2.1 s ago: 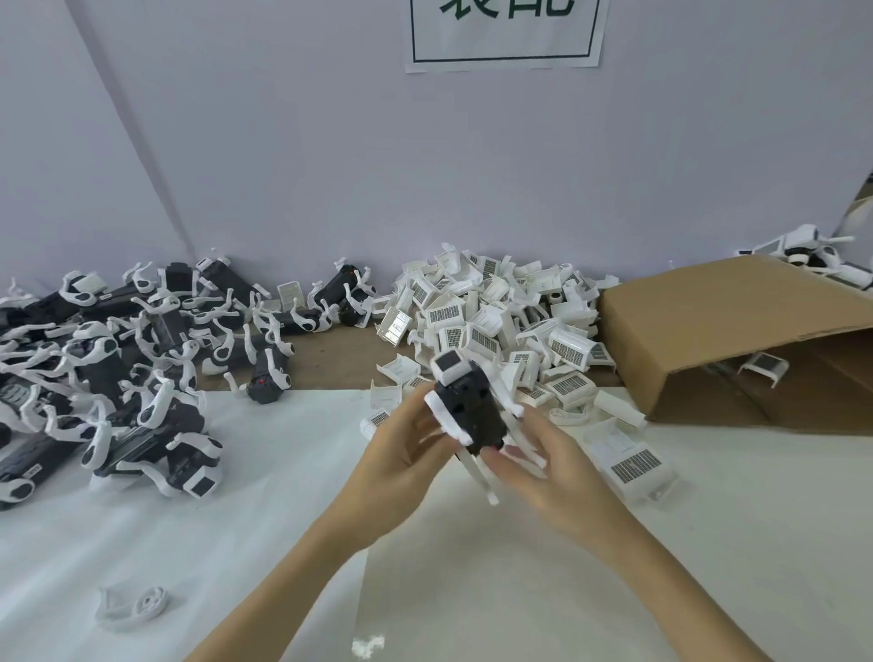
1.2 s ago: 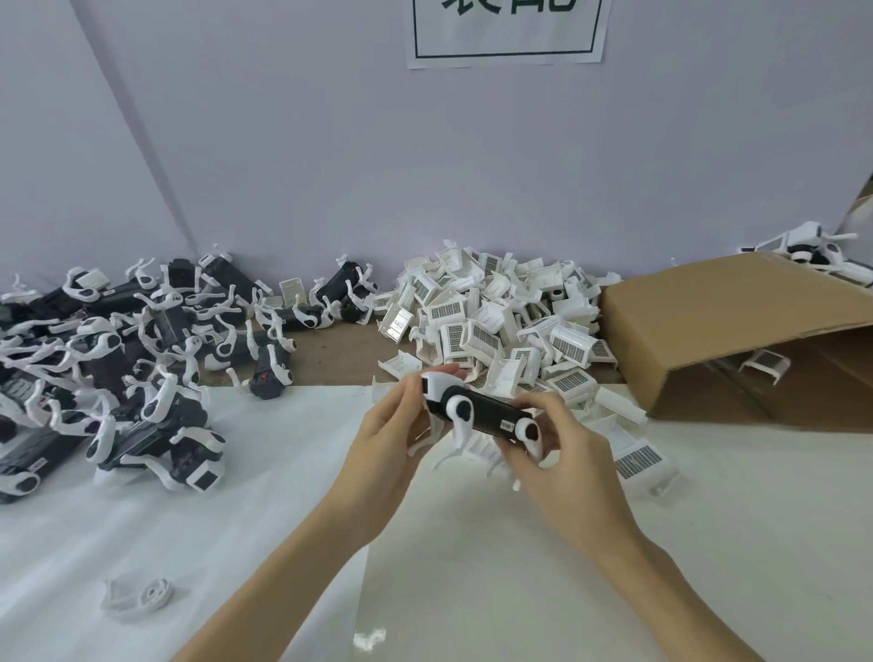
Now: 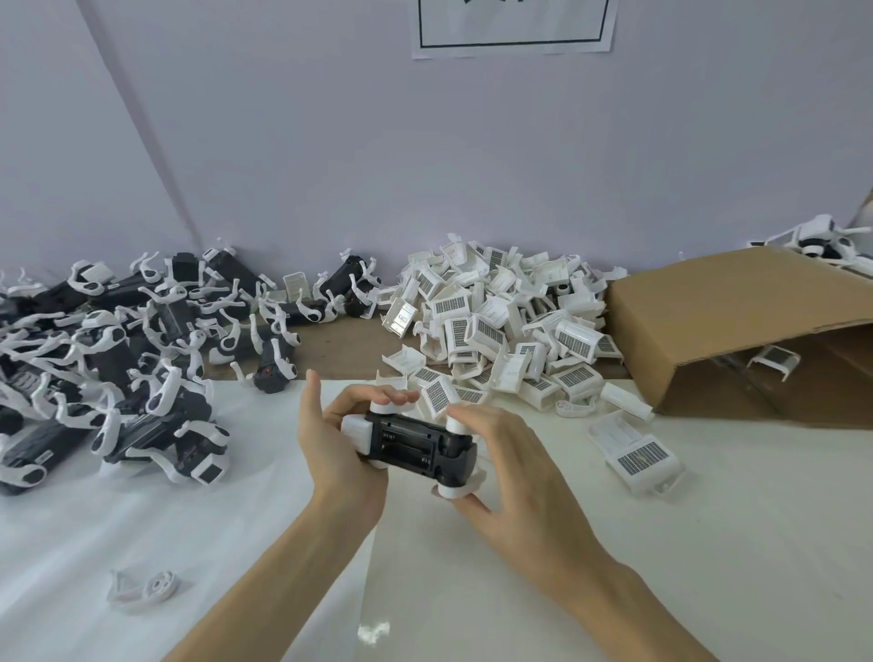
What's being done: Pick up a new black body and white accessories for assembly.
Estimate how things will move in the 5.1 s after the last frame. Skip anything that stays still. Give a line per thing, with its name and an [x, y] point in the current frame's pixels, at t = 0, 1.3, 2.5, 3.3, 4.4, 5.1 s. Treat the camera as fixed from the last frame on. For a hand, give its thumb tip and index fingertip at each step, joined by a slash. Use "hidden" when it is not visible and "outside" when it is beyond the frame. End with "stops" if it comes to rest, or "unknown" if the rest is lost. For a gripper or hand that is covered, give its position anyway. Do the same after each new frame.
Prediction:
black and white toy robot dog: [416, 445] [500, 438] [472, 412] [412, 391] [471, 423] [484, 442]
white plastic cover with grille: [642, 460] [642, 460] [642, 460] hidden [561, 399] [492, 426]
left hand: [323, 370]/[385, 409] [493, 424]/[509, 403] [459, 417]/[446, 367] [392, 370]/[389, 386] [446, 391]/[444, 417] [464, 400]/[459, 410]
right hand: [440, 488]/[451, 411] [489, 453]/[482, 413] [500, 431]/[505, 400] [547, 443]/[526, 399] [538, 407]/[547, 362] [506, 431]/[475, 406]

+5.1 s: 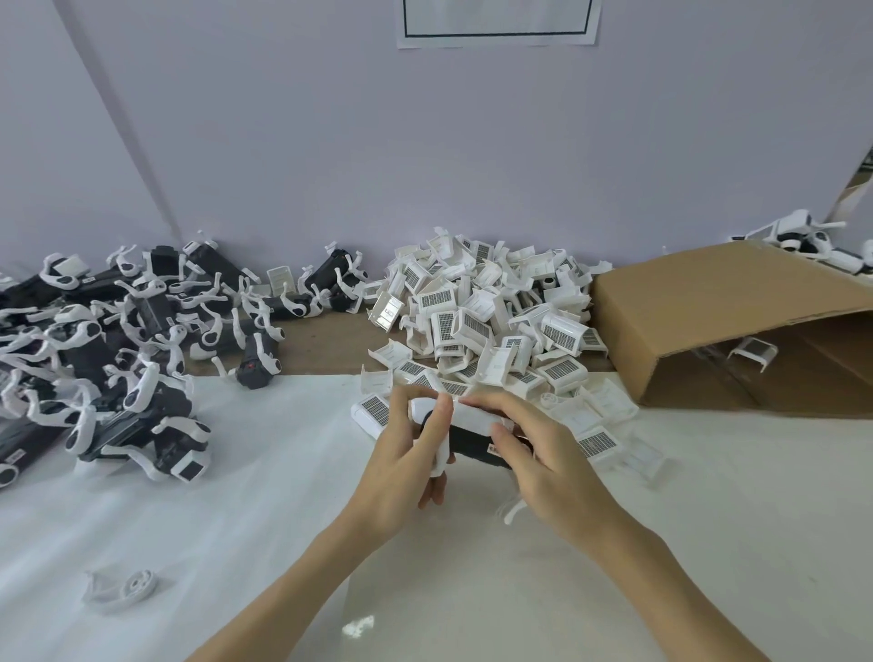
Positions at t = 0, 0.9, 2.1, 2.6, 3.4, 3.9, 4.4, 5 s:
black and white toy robot dog: [469, 434] [470, 427] [471, 417] [467, 427] [480, 418] [464, 401] [479, 418] [482, 421]
left hand: [448, 392]/[445, 403] [468, 427]/[464, 401] [459, 418]/[456, 383] [463, 407]/[460, 408] [447, 395]/[458, 391] [460, 391]/[462, 388] [458, 397]/[475, 393] [461, 448]/[452, 375]
right hand: [490, 423]/[460, 398] [459, 441]/[472, 371] [474, 428]/[488, 361] [464, 446]/[482, 373] [480, 437]/[474, 398] [477, 433]/[465, 383] [491, 435]/[475, 379] [492, 453]/[501, 387]

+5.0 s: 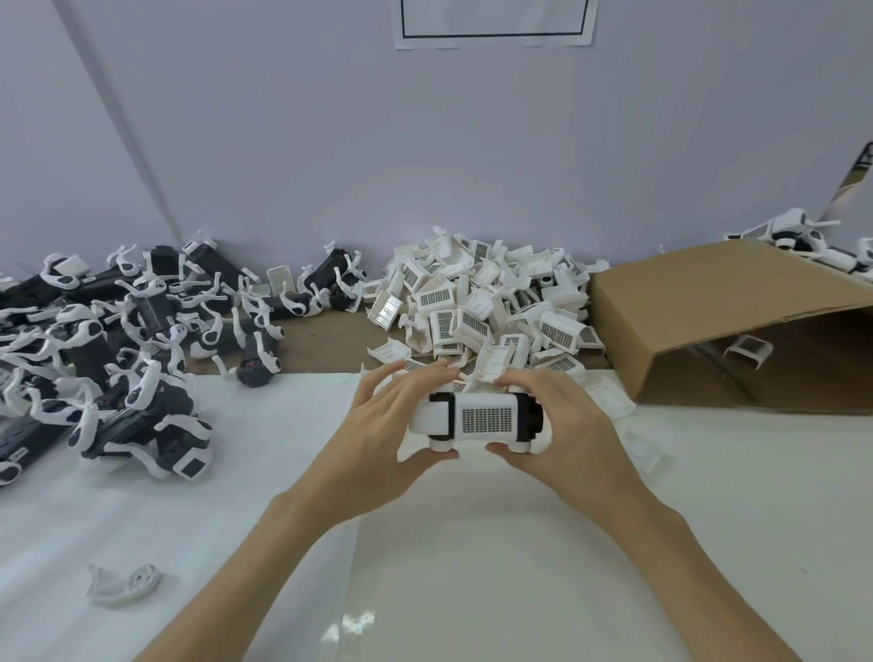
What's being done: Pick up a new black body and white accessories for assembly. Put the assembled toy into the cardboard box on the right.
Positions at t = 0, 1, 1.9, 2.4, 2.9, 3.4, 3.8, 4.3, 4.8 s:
black and white toy robot dog: [480, 418] [484, 387] hidden hidden hidden hidden hidden hidden hidden
black and white toy robot dog: [256, 360] [256, 360] [263, 342] [474, 416] [478, 399] [490, 411] [479, 405] [466, 403] [479, 427]
left hand: [459, 444]/[450, 372] [381, 359]/[403, 355] [266, 372]/[265, 360] [439, 424]/[447, 412] [452, 398]/[442, 383] [441, 449]/[457, 369] [436, 385]/[447, 391] [437, 399]/[433, 375] [485, 470]/[483, 402]
right hand: [490, 449]/[499, 384] [525, 362]/[496, 385] [539, 366]/[507, 378] [500, 386]/[478, 389] [515, 370]/[490, 369] [540, 363]/[493, 394] [511, 393]/[503, 360] [508, 399]/[502, 359] [472, 402]/[446, 438]

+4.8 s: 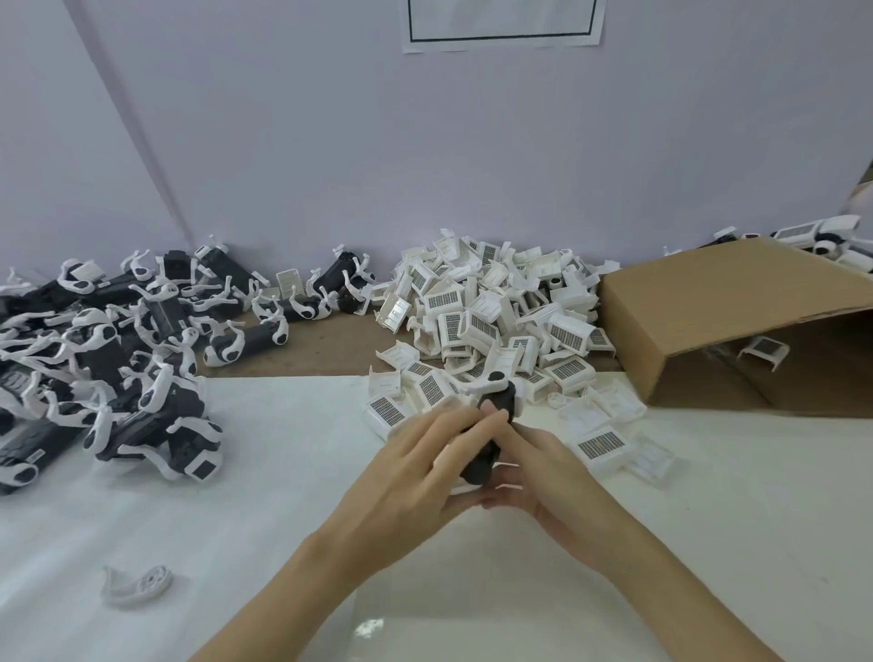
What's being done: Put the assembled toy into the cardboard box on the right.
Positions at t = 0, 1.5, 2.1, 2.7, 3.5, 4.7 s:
black and white toy robot dog: [488, 430] [470, 435] [478, 427] [459, 412] [457, 412] [471, 408]
left hand: [495, 474]/[492, 405] [512, 470]/[448, 412] [473, 456]/[451, 395] [446, 426]/[422, 376] [467, 446]/[442, 369] [448, 411]/[432, 414]
right hand: [481, 405]/[455, 441] [473, 467]/[455, 418] [473, 455]/[489, 394] [493, 430]/[490, 389] [497, 388]/[464, 439] [497, 406]/[478, 405]

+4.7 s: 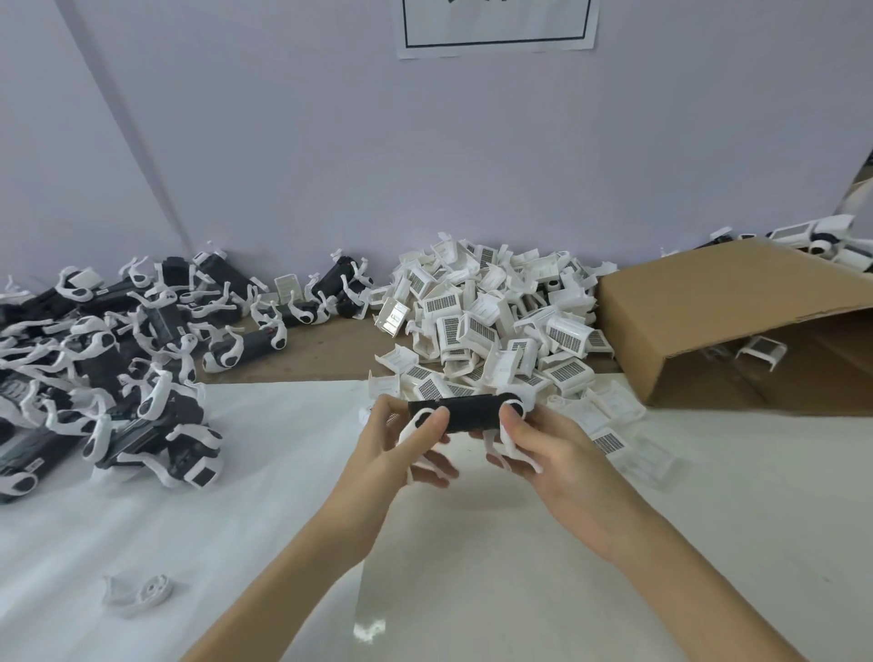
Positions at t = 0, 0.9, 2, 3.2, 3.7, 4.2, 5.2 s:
black and white toy robot dog: [471, 412] [446, 408] [430, 412] [458, 442] [465, 448] [468, 455] [466, 446]
white plastic cover with grille: [608, 445] [608, 445] [567, 439] [467, 422] [477, 432] [478, 440] [470, 431]
left hand: [447, 415]/[431, 418] [432, 428]/[432, 394] [400, 390]/[409, 399] [414, 397]/[426, 428] [434, 404]/[442, 428] [438, 407]/[444, 430] [466, 452]/[460, 415]
right hand: [496, 410]/[477, 409] [500, 402]/[471, 378] [534, 460]/[532, 421] [454, 466]/[456, 402] [458, 469]/[454, 405] [461, 459]/[451, 401] [459, 470]/[469, 418]

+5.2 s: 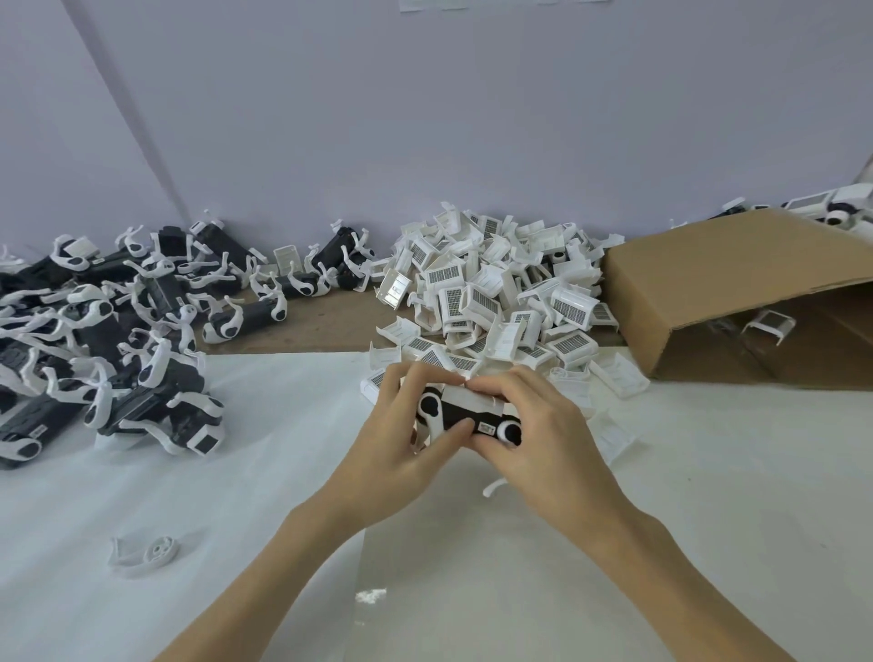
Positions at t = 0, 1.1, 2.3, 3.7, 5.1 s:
black and white toy robot dog: [468, 415] [466, 419] [458, 419] [468, 414] [438, 400]
white plastic cover with grille: [472, 400] [481, 407] [462, 402] [474, 402] [515, 382]
left hand: [468, 421]/[462, 384] [463, 423]/[459, 390] [460, 422]/[450, 382] [462, 420]/[455, 369] [409, 369]/[412, 362]
right hand: [461, 438]/[471, 387] [453, 441]/[481, 404] [451, 438]/[450, 381] [498, 385]/[466, 405] [483, 396]/[506, 357]

